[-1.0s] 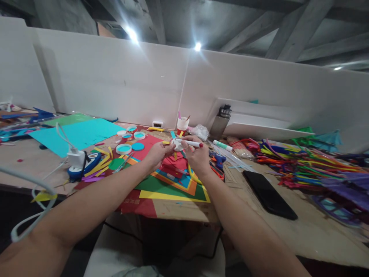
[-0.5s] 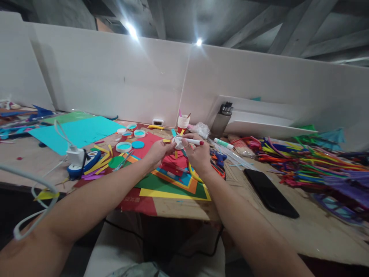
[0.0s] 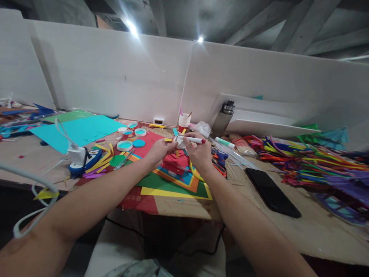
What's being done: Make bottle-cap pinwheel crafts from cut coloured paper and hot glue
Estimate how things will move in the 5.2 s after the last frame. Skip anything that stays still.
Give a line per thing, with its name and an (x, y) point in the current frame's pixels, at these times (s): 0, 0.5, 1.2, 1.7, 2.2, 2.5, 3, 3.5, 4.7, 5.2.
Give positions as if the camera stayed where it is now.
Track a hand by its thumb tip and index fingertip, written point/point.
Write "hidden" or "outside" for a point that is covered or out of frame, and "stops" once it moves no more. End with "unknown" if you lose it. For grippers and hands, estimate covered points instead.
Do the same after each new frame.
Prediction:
left hand: (180, 142)/(180, 143) (181, 143)/(180, 142) (180, 142)/(180, 142) (180, 142)/(179, 141) (180, 141)/(179, 139) (179, 141)/(179, 138) stops

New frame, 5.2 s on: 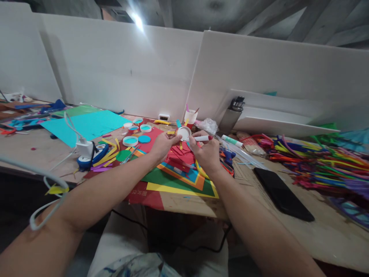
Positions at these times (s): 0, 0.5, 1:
white marker with red end: (202, 138) (210, 135) (207, 135)
right hand: (191, 137)/(190, 140) (197, 132)/(196, 133) (194, 133)/(194, 133)

